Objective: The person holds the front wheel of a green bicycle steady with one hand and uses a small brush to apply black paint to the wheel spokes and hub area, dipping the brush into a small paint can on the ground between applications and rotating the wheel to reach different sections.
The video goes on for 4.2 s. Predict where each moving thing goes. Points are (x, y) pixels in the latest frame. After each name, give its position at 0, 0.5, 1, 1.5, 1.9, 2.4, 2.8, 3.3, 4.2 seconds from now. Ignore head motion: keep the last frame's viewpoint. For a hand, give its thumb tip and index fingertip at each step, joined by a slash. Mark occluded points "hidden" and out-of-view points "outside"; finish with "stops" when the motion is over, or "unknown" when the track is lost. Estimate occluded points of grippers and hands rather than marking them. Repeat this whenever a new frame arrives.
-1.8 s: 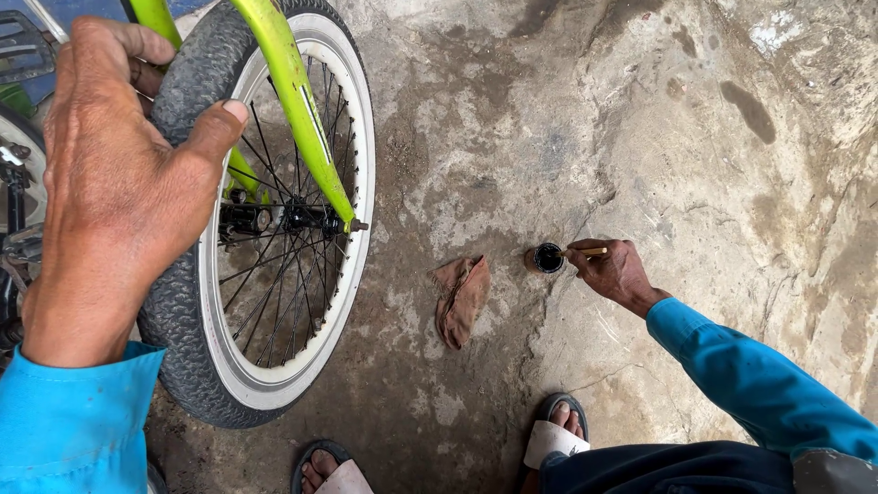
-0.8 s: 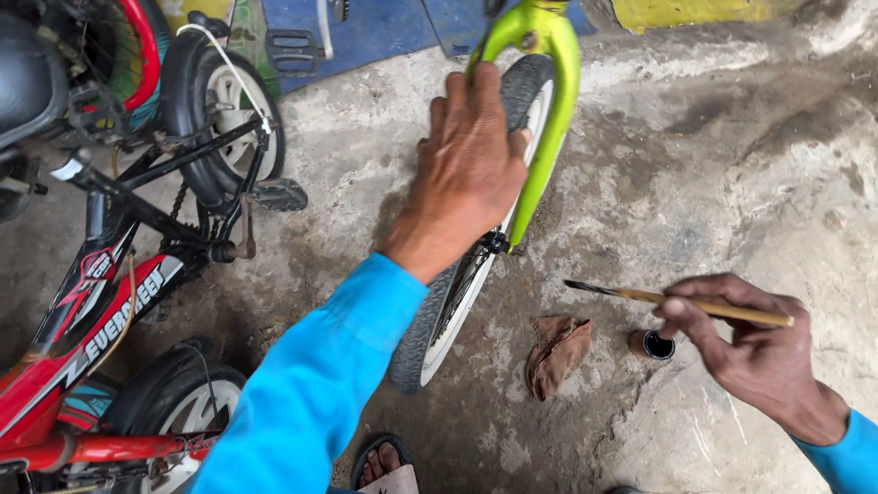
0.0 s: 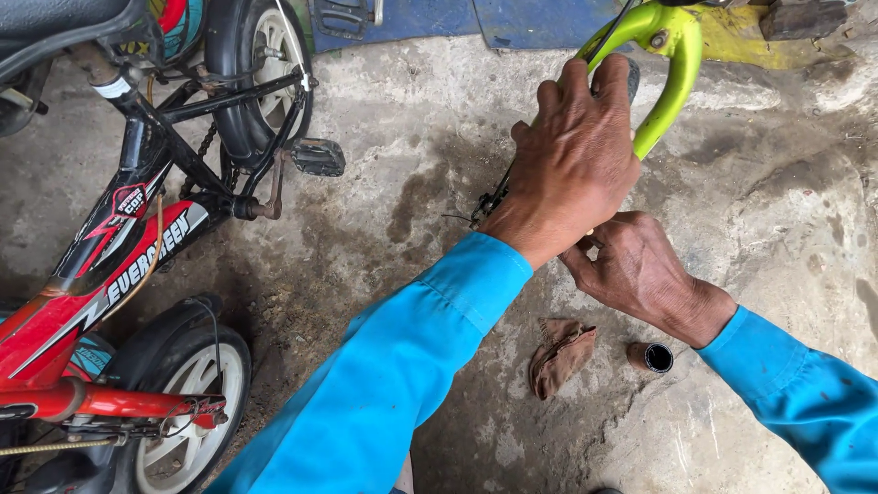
small wooden-handled paintbrush: (590, 250) hidden hidden hidden hidden (583, 245) (574, 250) (584, 250) (608, 251)
green bicycle's white-rimmed front wheel: (549, 206) (548, 206) (548, 201) (546, 200) (545, 199) (546, 207) (545, 209) (541, 204) (536, 226)
left hand: (626, 155)/(610, 59) (632, 154)/(612, 57) (633, 151)/(614, 60) (638, 152)/(614, 61) (633, 152)/(611, 59) (625, 148)/(610, 58) (630, 153)/(610, 58) (640, 147)/(610, 65) (602, 145)/(591, 68)
right hand: (565, 249)/(572, 236) (564, 248)/(564, 221) (558, 255)/(546, 223) (561, 252)/(540, 197) (559, 255)/(536, 217) (561, 247)/(562, 242) (561, 256)/(553, 238) (556, 253)/(547, 218) (607, 262)/(607, 254)

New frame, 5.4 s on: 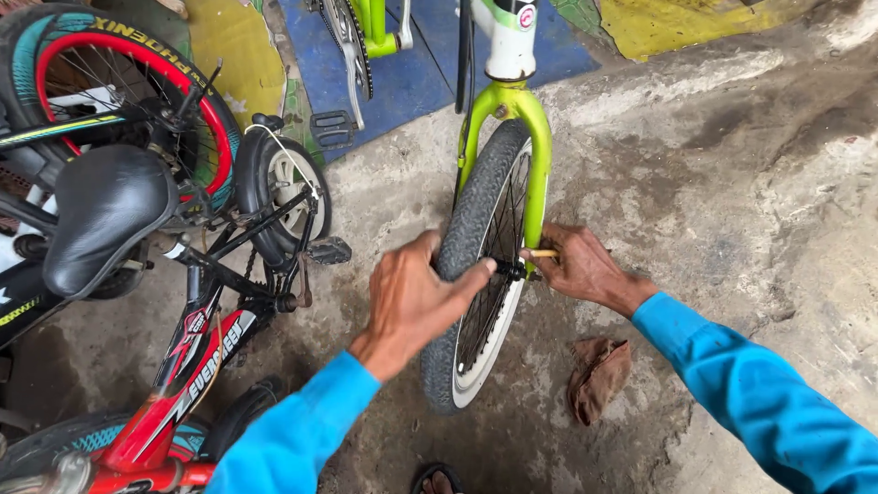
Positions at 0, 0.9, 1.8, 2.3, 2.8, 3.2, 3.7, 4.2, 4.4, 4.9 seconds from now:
small wooden-handled paintbrush: (538, 254) (534, 257) (532, 259) (533, 260) (527, 262) (520, 268) (523, 271) (523, 267) (526, 266) (712, 290)
green bicycle's white-rimmed front wheel: (483, 266) (476, 257) (486, 254) (485, 253) (482, 253) (485, 249) (492, 248) (494, 252) (502, 250) (500, 257)
left hand: (482, 266)/(443, 258) (450, 373)/(435, 334) (495, 240)/(432, 221) (466, 317)/(433, 300) (452, 341)/(417, 295) (463, 303)/(419, 262) (486, 224)/(445, 204) (457, 264)/(425, 235) (473, 249)/(437, 226) (510, 180)/(462, 163)
right hand: (526, 257)/(534, 249) (517, 258)/(518, 246) (517, 257)/(526, 249) (516, 256)/(531, 252) (508, 263)/(521, 259) (508, 263)/(527, 263) (507, 271)/(525, 265) (512, 262)/(526, 257) (514, 264)/(528, 257) (722, 259)/(694, 269)

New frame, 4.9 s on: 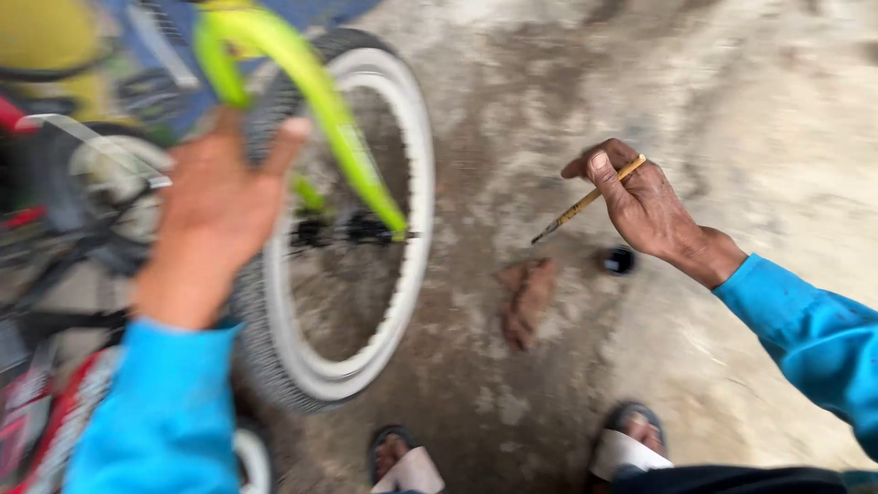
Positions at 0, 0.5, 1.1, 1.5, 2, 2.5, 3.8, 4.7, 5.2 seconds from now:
small wooden-handled paintbrush: (589, 199) (685, 244) (665, 250) (661, 252) (661, 250) (665, 251) (391, 241) (368, 235) (370, 235)
green bicycle's white-rimmed front wheel: (333, 224) (327, 229) (326, 231) (327, 232) (327, 231) (327, 233) (313, 232) (299, 235) (303, 233)
left hand: (303, 126)/(247, 114) (295, 139)/(245, 131) (287, 143)/(255, 141) (288, 139)/(258, 144) (286, 141)/(248, 138) (294, 138)/(249, 129) (307, 139)/(247, 123) stops
right hand: (589, 163)/(571, 177) (667, 247)/(670, 246) (647, 252)/(647, 250) (644, 253)/(644, 251) (644, 254)/(646, 251) (645, 254)/(645, 249) (387, 250)/(380, 236) (368, 241)/(356, 228) (368, 240)/(359, 229)

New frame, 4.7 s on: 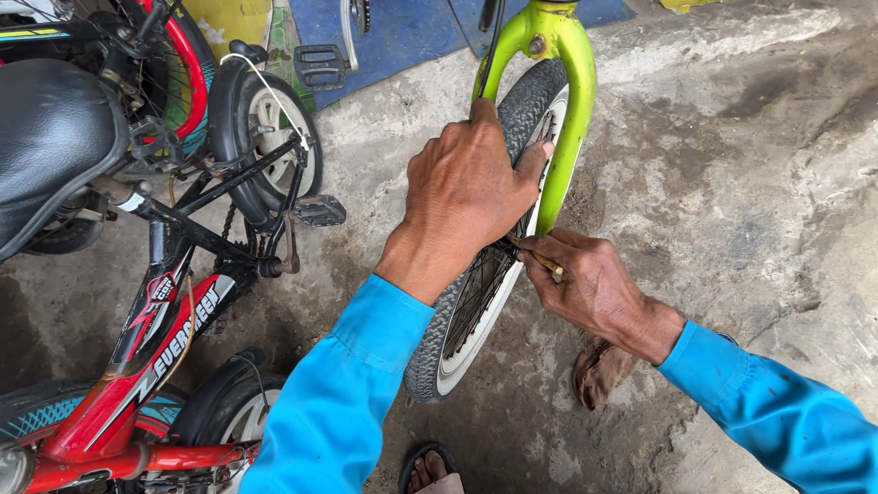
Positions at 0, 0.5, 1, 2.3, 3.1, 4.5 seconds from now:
small wooden-handled paintbrush: (532, 255) (534, 255) (533, 256) (527, 255) (537, 244) (609, 342)
green bicycle's white-rimmed front wheel: (487, 236) (489, 235) (488, 235) (485, 235) (491, 236) (522, 237)
left hand: (542, 150)/(479, 118) (540, 153)/(481, 121) (539, 153)/(481, 121) (536, 153)/(478, 123) (535, 154)/(479, 124) (540, 168)/(485, 121)
right hand: (531, 261)/(522, 245) (532, 260)/(524, 247) (531, 260)/(520, 245) (525, 264)/(518, 251) (547, 254)/(527, 246) (612, 355)/(600, 337)

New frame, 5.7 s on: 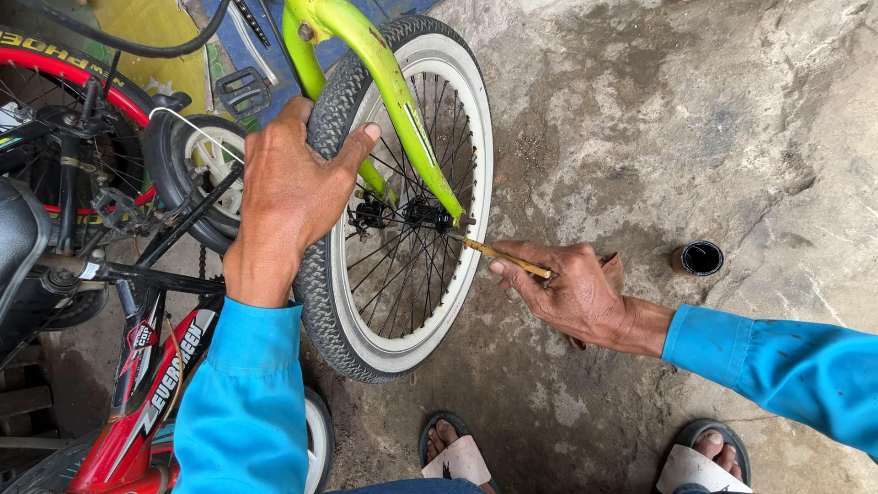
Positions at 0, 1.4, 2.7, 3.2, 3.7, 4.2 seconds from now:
small wooden-handled paintbrush: (497, 254) (514, 285) (518, 283) (537, 266) (571, 227) (561, 249)
right hand: (500, 271)/(490, 244) (522, 295)/(516, 283) (522, 289)/(510, 281) (540, 267)/(529, 264) (572, 233)/(565, 227) (570, 253)/(557, 245)

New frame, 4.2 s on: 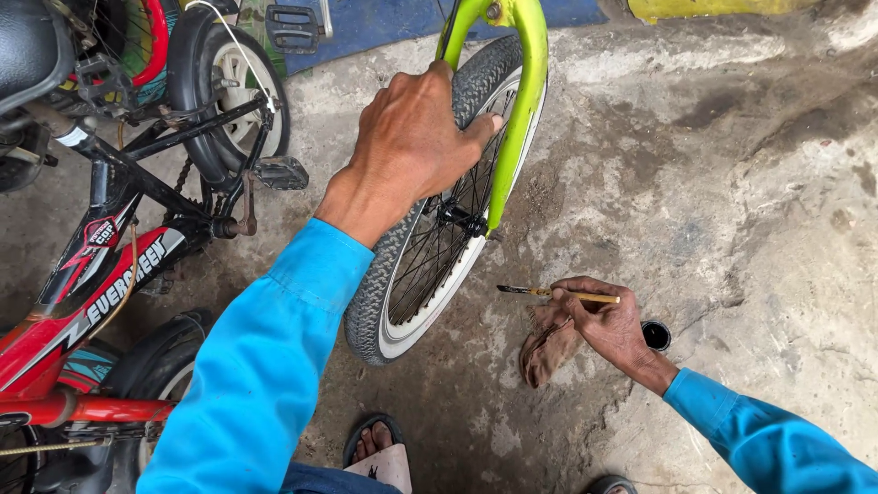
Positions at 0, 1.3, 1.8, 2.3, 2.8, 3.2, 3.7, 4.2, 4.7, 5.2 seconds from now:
small wooden-handled paintbrush: (558, 294) (550, 304) (552, 308) (520, 324) (479, 319) (476, 312) (482, 304) (498, 293) (474, 332) (467, 326)
right hand: (566, 300)/(555, 289) (552, 306)/(545, 300) (554, 311)/(547, 304) (521, 330)/(513, 320) (478, 328)/(472, 314) (474, 318)/(467, 307) (479, 311)/(472, 301) (497, 300)/(491, 290) (474, 341)/(468, 328) (463, 334)/(455, 323)

